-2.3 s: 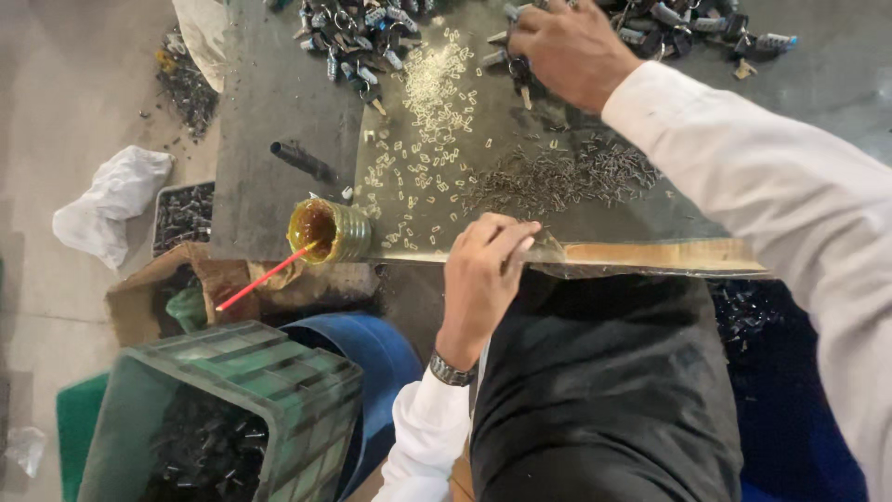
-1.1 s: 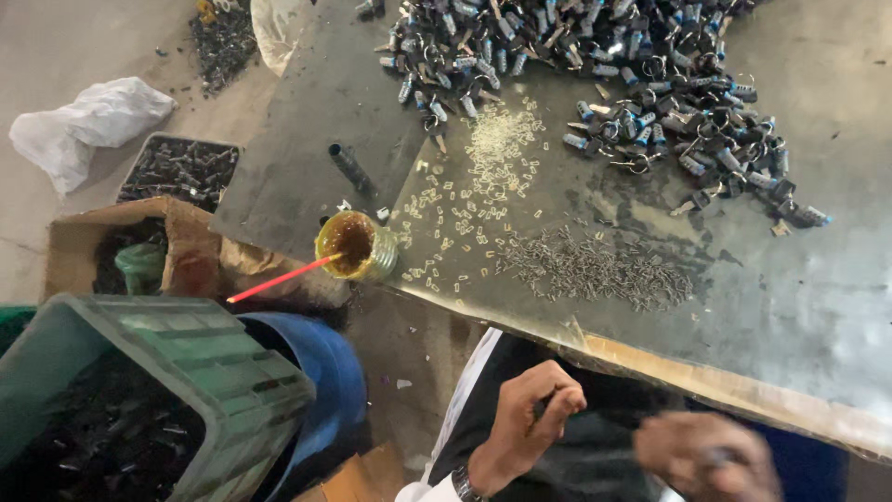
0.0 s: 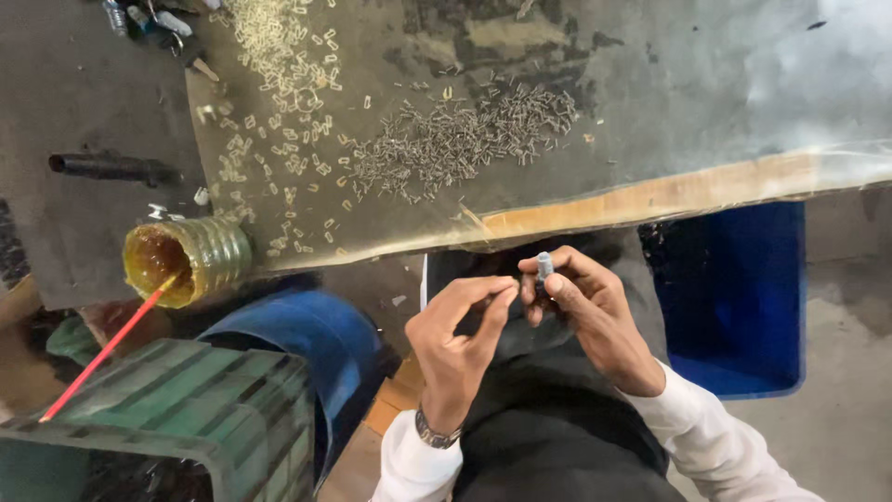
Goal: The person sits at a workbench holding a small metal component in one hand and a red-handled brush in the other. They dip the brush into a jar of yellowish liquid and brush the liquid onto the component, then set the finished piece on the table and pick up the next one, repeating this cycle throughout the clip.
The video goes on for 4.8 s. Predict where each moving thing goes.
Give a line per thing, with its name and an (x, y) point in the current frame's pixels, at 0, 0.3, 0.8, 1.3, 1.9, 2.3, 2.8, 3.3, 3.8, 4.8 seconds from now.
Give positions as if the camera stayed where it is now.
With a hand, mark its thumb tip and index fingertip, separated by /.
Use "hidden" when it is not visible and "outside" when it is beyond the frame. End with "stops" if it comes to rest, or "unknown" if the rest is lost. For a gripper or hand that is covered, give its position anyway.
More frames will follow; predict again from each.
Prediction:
red-handled brush: (110, 347) (110, 347) (110, 347) (110, 347) (110, 347) (102, 345) (340, 303) (418, 300) (396, 308) (82, 335)
silver lock cylinder with key: (545, 268) (548, 272) (545, 280) (536, 281) (554, 306) (516, 301) (513, 278) (528, 279) (526, 277) hidden
left hand: (504, 293)/(498, 283) (523, 290)/(516, 279) (525, 292)/(518, 281) (522, 289)/(515, 279) (466, 314)/(453, 301) (105, 358)/(94, 352) (271, 328)/(289, 307) (362, 315)/(372, 297) (334, 326)/(345, 307) (422, 219)/(432, 193)
right hand: (552, 280)/(528, 271) (558, 276)/(527, 271) (554, 289)/(546, 272) (538, 303)/(547, 281) (558, 320)/(555, 295) (523, 316)/(524, 298) (522, 298)/(532, 284) (532, 300)/(541, 285) (529, 297)/(540, 280) (663, 27)/outside

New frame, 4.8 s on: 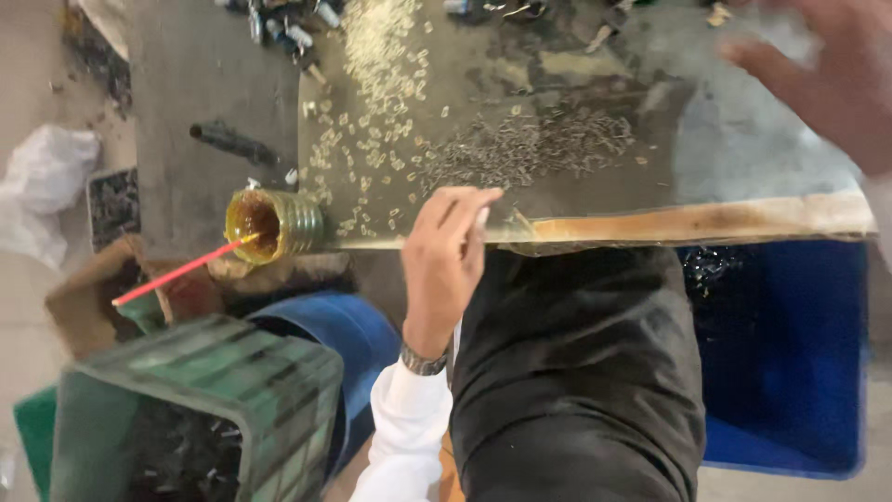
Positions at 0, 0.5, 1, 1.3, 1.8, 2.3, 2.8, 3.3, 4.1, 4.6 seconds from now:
silver lock cylinder with key: hidden (736, 56) (752, 80) (777, 87) (734, 118) hidden hidden hidden hidden hidden
silver lock cylinder with key: hidden (673, 25) (673, 25) (673, 25) (673, 25) (673, 25) (867, 136) (719, 261) (600, 285) (589, 290)
left hand: (477, 217)/(491, 194) (569, 151)/(591, 116) (571, 199)/(595, 166) (628, 245)/(630, 193) (610, 236)/(613, 200) (596, 212)/(601, 185) (659, 240)/(643, 178) (634, 260)/(647, 235) (563, 287)/(562, 274) (576, 289)/(575, 275)
right hand: (721, 73)/(753, 41) (732, 71)/(736, 31) (758, 91)/(766, 72) (770, 111)/(783, 77) (734, 140)/(734, 108) (661, 53)/(693, 7) (840, 158)/(866, 136) (729, 269)/(705, 249) (600, 300)/(583, 277) (591, 304)/(603, 299)

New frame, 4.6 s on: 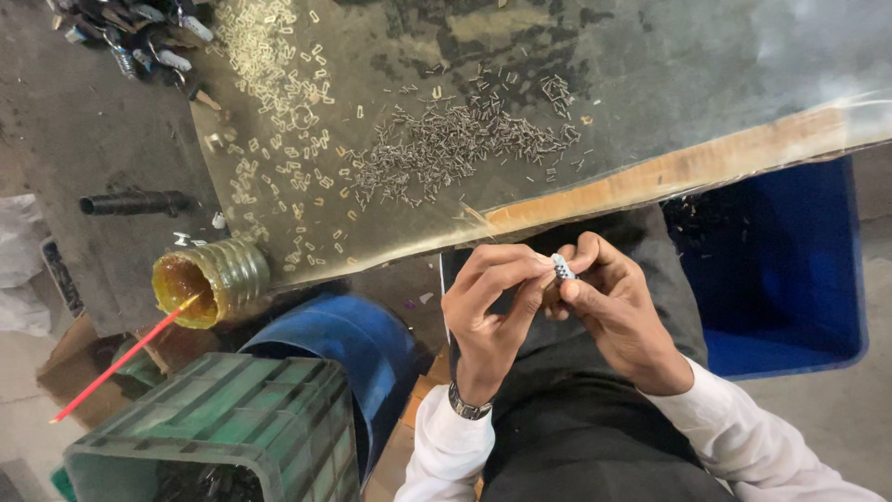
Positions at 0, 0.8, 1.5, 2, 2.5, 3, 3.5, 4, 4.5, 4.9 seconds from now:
red-handled brush: (125, 358) (125, 358) (125, 358) (125, 358) (103, 378) (342, 324) (393, 317) (335, 333) (134, 359) (134, 359)
silver lock cylinder with key: (562, 268) (556, 269) (557, 279) (551, 291) (501, 305) (494, 279) (504, 282) (515, 275) (699, 224) hidden
left hand: (546, 274)/(541, 263) (542, 273)/(533, 264) (545, 287)/(531, 275) (320, 322)/(302, 313) (93, 387)/(101, 373) (282, 348)/(304, 330) (348, 337)/(362, 322) (288, 363)/(305, 346) (226, 354)/(202, 355) (418, 205)/(400, 175)
right hand: (567, 282)/(579, 272) (554, 289)/(573, 273) (563, 298)/(579, 281) (555, 305)/(541, 287) (512, 321)/(500, 304) (509, 295)/(512, 280) (519, 295)/(522, 285) (531, 288)/(532, 276) (700, 236)/(710, 224) (691, 237)/(659, 209)

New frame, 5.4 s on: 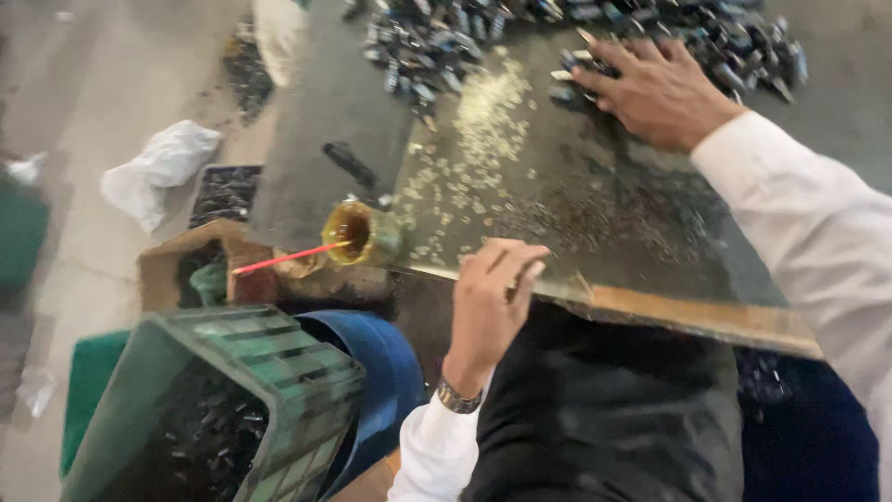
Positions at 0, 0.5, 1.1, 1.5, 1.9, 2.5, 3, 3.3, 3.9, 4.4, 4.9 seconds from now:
silver lock cylinder with key: hidden hidden (611, 163) (611, 163) (607, 154) (659, 368) (655, 365) (659, 364) (653, 358) (632, 350) (653, 303)
bunch of lock cylinders with black keys: (602, 77) (696, 136) (685, 140) (691, 146) (697, 152) (705, 161) stops
left hand: (537, 266)/(540, 249) (537, 259)/(539, 236) (530, 272)/(535, 261) (524, 278)/(551, 250) (558, 294)/(561, 270) (570, 324)/(569, 313) (602, 344)/(607, 330) (604, 348)/(606, 336) (599, 332)/(598, 322) (587, 313)/(593, 317) (570, 301)/(565, 300)
right hand: (586, 97)/(553, 53) (684, 175)/(655, 120) (637, 150)/(654, 125) (634, 158)/(598, 131) (619, 149)/(611, 130) (618, 372)/(623, 369) (609, 358)/(608, 351) (615, 359)/(612, 353) (614, 341)/(621, 332) (604, 333)/(616, 320) (624, 289)/(635, 283)

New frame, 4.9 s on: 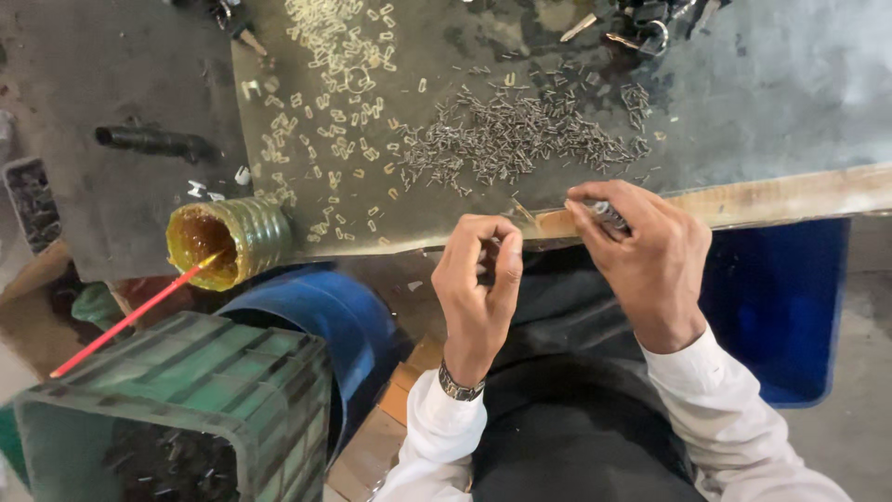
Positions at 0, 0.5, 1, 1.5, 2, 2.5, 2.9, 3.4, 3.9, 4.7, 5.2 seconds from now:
red-handled brush: (134, 315) (134, 315) (134, 315) (134, 315) (134, 315) (134, 315) (93, 327) (83, 335) (86, 352) (102, 333) (104, 352)
silver lock cylinder with key: (608, 213) (615, 253) (600, 284) (595, 287) (597, 290) (581, 315) (538, 309) (553, 298) (556, 293) (543, 296) (547, 290)
left hand: (515, 236)/(509, 235) (531, 272)/(528, 261) (578, 290)/(573, 280) (580, 296)/(575, 288) (584, 299)/(577, 291) (262, 320)/(251, 310) (87, 316)/(93, 309) (64, 327)/(78, 320) (63, 345)/(82, 335) (87, 330)/(101, 321) (75, 359)/(100, 344)
right hand: (571, 201)/(581, 191) (624, 267)/(596, 232) (591, 299)/(612, 275) (589, 294)/(619, 300) (595, 297)/(619, 307) (585, 306)/(593, 283) (561, 303)/(556, 279) (569, 297)/(568, 271) (573, 295)/(573, 266) (561, 298)/(560, 267) (564, 293)/(563, 262)

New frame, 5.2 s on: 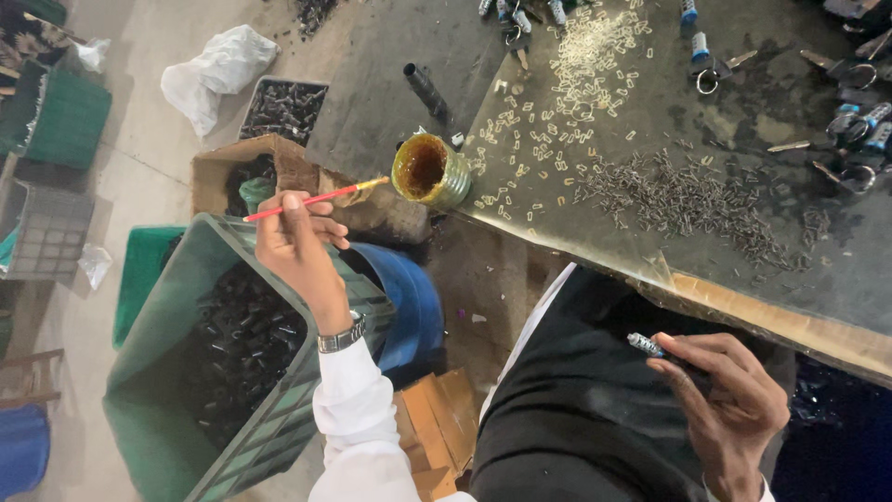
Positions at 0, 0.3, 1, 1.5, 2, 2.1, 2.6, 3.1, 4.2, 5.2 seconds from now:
red-handled brush: (316, 199) (322, 194) (332, 196) (346, 199) (361, 199) (361, 198) (375, 190) (431, 217) (579, 297) (550, 296)
silver lock cylinder with key: (645, 344) (644, 346) (648, 345) (650, 346) (656, 349) (658, 350) (659, 349) (668, 357) stops
left hand: (293, 196)/(307, 196) (303, 192)/(313, 190) (318, 187)/(326, 187) (329, 185)/(336, 189) (343, 185)/(352, 188) (342, 185)/(352, 188) (350, 179)/(363, 183) (384, 219)/(404, 219) (533, 264)/(543, 277) (491, 258)/(506, 273)
right hand: (655, 361)/(670, 331) (655, 363)/(670, 334) (656, 364)/(672, 334) (657, 364)/(674, 335) (664, 365)/(682, 338) (665, 366)/(683, 338) (667, 366)/(684, 337) (670, 373)/(692, 346) (670, 366)/(707, 357) (681, 370)/(714, 363)

